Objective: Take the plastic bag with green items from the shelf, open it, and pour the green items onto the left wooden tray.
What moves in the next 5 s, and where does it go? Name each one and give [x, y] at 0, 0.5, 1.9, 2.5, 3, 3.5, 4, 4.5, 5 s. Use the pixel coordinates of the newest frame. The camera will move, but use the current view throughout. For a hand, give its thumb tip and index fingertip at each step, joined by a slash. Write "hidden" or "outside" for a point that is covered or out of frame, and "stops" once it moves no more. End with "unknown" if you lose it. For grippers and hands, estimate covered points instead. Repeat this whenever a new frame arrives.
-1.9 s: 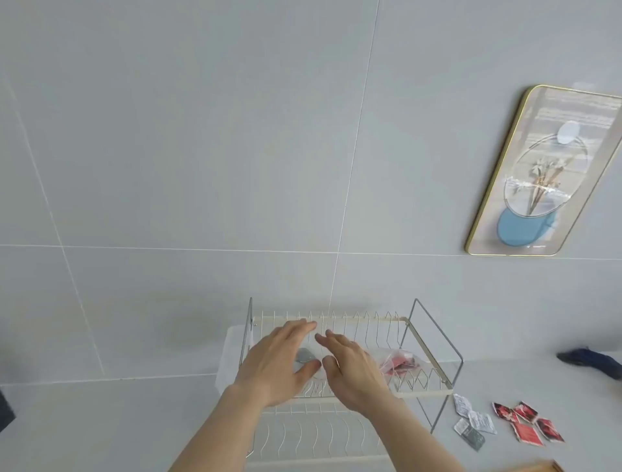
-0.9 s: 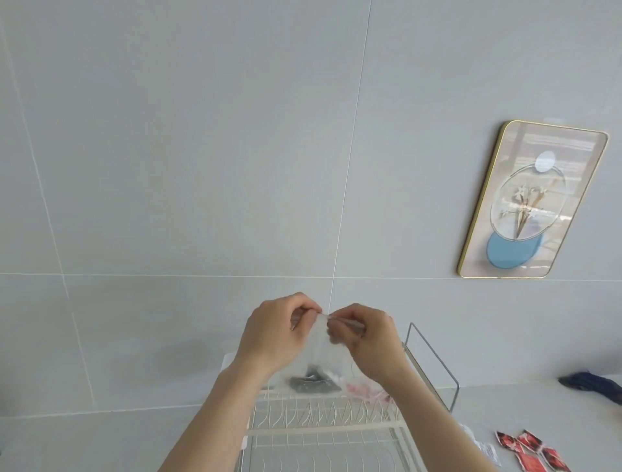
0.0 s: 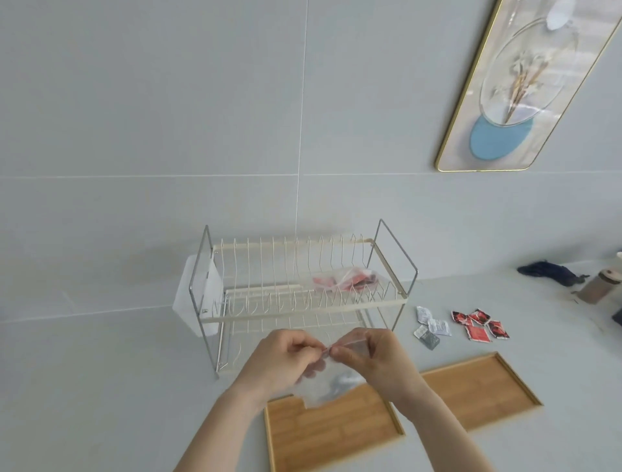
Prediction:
clear zip bag: [330, 378] [369, 383] [438, 377] [362, 372] [362, 392] [369, 391] [379, 376] [391, 365] [361, 395]
bunch of green and white sachets: [345, 383] hidden [417, 398] [383, 388] [360, 393] [349, 410] [345, 410] [340, 413] [327, 411]
left hand: [318, 353]/[328, 358] [359, 392]/[365, 391] [428, 402]/[414, 378] [386, 390]/[369, 375] [349, 395]/[343, 380] [343, 384]/[350, 389] [342, 383]/[349, 380] [354, 368]/[328, 371] [323, 401]/[308, 389]
right hand: [332, 350]/[330, 353] [362, 391]/[362, 395] [441, 329]/[445, 332] [398, 400]/[390, 391] [384, 384]/[377, 373] [386, 378]/[387, 377] [399, 354]/[405, 358] [425, 347]/[418, 351] [393, 366]/[386, 369]

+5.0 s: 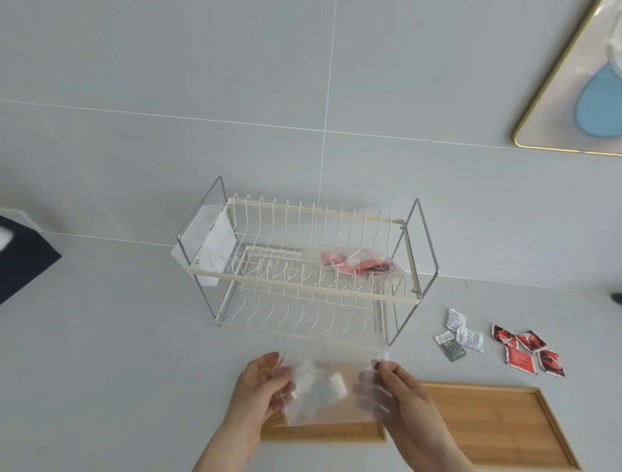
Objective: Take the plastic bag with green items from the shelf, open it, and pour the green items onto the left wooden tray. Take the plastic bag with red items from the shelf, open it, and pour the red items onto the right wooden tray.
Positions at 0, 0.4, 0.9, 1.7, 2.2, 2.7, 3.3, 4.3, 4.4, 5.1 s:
clear zip bag: [330, 387] [235, 377] [118, 369] [92, 373] hidden hidden hidden hidden hidden hidden
clear zip bag: [352, 264] [352, 264] [352, 264] [352, 264] [352, 264] [352, 264] [343, 252] [411, 389] [424, 407] [449, 423]
bunch of red sachets: [356, 265] [356, 265] [356, 265] [356, 265] [356, 265] [356, 265] [343, 257] [395, 417] [413, 428] [445, 441]
left hand: [292, 380]/[283, 362] [190, 372]/[181, 362] [73, 383]/[70, 379] [94, 380]/[81, 344] [216, 308]/[216, 294] [324, 269]/[326, 233] [338, 232]/[346, 231] [435, 386]/[435, 392] [447, 399]/[454, 403] [463, 424]/[462, 429]
right hand: [377, 368]/[368, 369] [292, 373]/[290, 375] [179, 365]/[184, 357] [152, 383]/[170, 343] [253, 320]/[266, 305] [336, 271]/[345, 228] [355, 240]/[351, 244] [432, 380]/[428, 385] [441, 390]/[437, 394] [465, 421]/[458, 426]

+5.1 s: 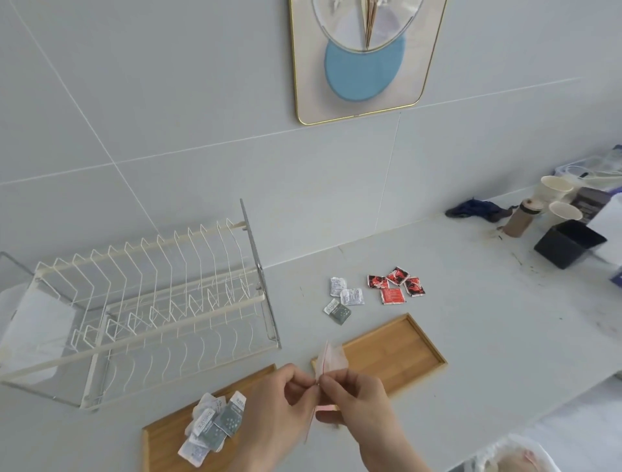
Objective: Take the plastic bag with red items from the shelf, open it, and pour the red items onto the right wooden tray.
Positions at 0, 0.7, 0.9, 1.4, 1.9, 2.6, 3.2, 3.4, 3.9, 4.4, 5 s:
clear zip bag: [326, 389] [318, 379] [336, 387] [373, 289] [401, 319] [402, 341] [407, 322] [417, 318] [430, 304] [400, 324] [296, 376]
bunch of red sachets: [327, 407] [327, 383] [330, 402] [388, 315] [409, 319] [389, 353] [383, 360] [388, 358] [393, 353] [384, 350] [384, 350]
left hand: [319, 391]/[317, 396] [266, 379]/[279, 342] [314, 415]/[320, 327] [403, 302]/[395, 289] [388, 307]/[343, 290] [381, 343]/[380, 325] [387, 339]/[383, 318] [388, 333]/[395, 327] [396, 320]/[395, 317] [379, 323]/[376, 333] [259, 385]/[258, 390]
right hand: [325, 385]/[320, 393] [345, 356]/[343, 368] [351, 332]/[350, 343] [416, 315]/[393, 315] [436, 324]/[423, 311] [427, 319]/[424, 321] [436, 297]/[435, 299] [443, 291]/[441, 291] [461, 277]/[459, 275] [435, 302]/[428, 301] [339, 358]/[336, 353]

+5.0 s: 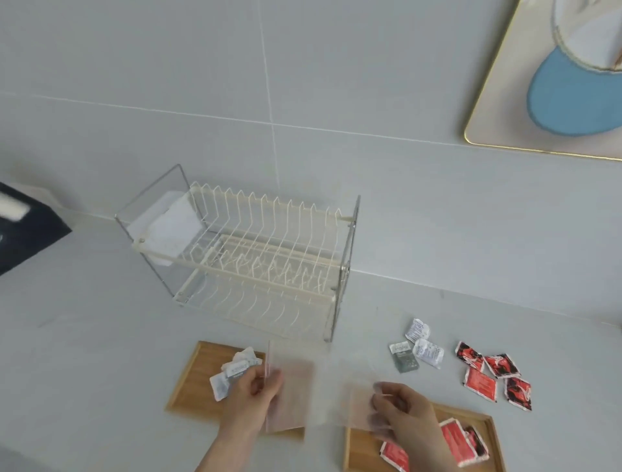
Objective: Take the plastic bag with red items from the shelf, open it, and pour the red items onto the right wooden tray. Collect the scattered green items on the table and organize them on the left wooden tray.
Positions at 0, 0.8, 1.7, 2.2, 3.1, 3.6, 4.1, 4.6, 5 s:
clear zip bag: [323, 391] [126, 357] [103, 348] stops
green and white sachet: [403, 357] [403, 357] [403, 357] [403, 357] [403, 359] [387, 367] [376, 352] [366, 358] [334, 371]
green and white sachet: [429, 352] [429, 352] [429, 352] [429, 352] [416, 353] [426, 348] [414, 329] [417, 351] [389, 384]
green and white sachet: [418, 331] [418, 331] [418, 331] [418, 331] [418, 331] [418, 331] [411, 332] [412, 359] [377, 385]
left hand: [286, 375]/[283, 378] [53, 375]/[50, 367] [144, 353]/[146, 329] [293, 372]/[298, 362] [411, 366]/[417, 337] [387, 386]/[399, 370] [370, 353]/[385, 352] [372, 360]/[374, 355] [334, 379]/[336, 367]
right hand: [374, 406]/[374, 399] [154, 351]/[154, 339] [180, 365]/[186, 346] [343, 391]/[343, 384] [419, 388]/[419, 358] [439, 345]/[434, 338] [420, 323]/[420, 310] [416, 353]/[417, 344] [392, 368]/[389, 362]

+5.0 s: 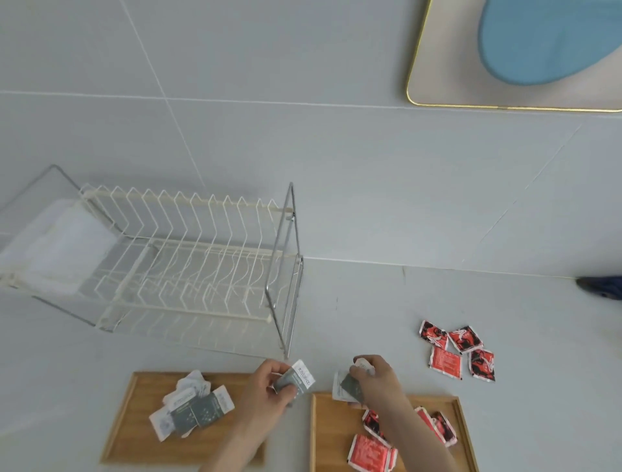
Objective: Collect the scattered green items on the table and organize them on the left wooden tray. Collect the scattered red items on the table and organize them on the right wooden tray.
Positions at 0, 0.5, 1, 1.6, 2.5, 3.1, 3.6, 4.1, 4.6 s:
green and white sachet: [294, 380] [187, 395] [164, 404] hidden hidden hidden hidden [165, 405] [165, 405]
green and white sachet: [355, 382] [248, 409] [214, 415] hidden hidden hidden hidden [220, 416] [220, 416]
green and white sachet: [342, 387] [234, 421] [204, 427] hidden hidden hidden hidden [209, 433] [209, 433]
red sachet: [433, 335] [433, 335] [433, 335] [433, 335] [433, 335] [433, 335] [440, 341] [398, 372] [378, 416]
red sachet: [465, 339] [465, 339] [465, 339] [465, 339] [465, 339] [458, 344] [468, 359] [444, 394] [413, 423]
red sachet: [446, 362] [446, 362] [446, 362] [446, 362] [450, 365] [420, 348] [429, 347] [385, 383] [362, 420]
red sachet: [482, 365] [482, 365] [482, 365] [482, 365] [479, 364] [455, 349] [470, 356] [447, 390] [422, 428]
left hand: [291, 396]/[292, 382] [172, 412]/[173, 396] [138, 414]/[140, 387] [279, 408]/[280, 402] [460, 373]/[469, 353] [432, 336]/[433, 335] [440, 342]/[441, 326] [411, 374]/[394, 363] [376, 421]/[368, 402]
right hand: [356, 369]/[352, 362] [243, 420]/[249, 397] [208, 418]/[227, 393] [334, 413]/[332, 411] [484, 371]/[485, 346] [463, 344]/[461, 338] [473, 358]/[482, 347] [453, 385]/[460, 372] [424, 436]/[423, 413]

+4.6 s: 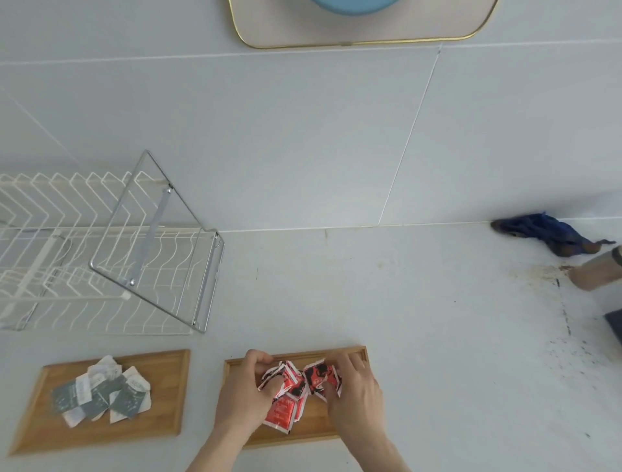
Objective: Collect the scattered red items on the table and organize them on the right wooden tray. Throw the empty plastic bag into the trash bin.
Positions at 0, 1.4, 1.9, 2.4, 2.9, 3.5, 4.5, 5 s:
clear zip bag: outside outside outside outside outside outside outside [61, 392]
clear zip bag: outside outside outside outside outside outside outside [55, 401]
left hand: [280, 379]/[273, 363] [237, 369]/[241, 357] outside outside outside outside outside outside
right hand: [326, 385]/[325, 366] [290, 381]/[289, 375] [17, 427]/[26, 425] outside outside outside [11, 398]/[5, 393] [125, 412]/[125, 403]

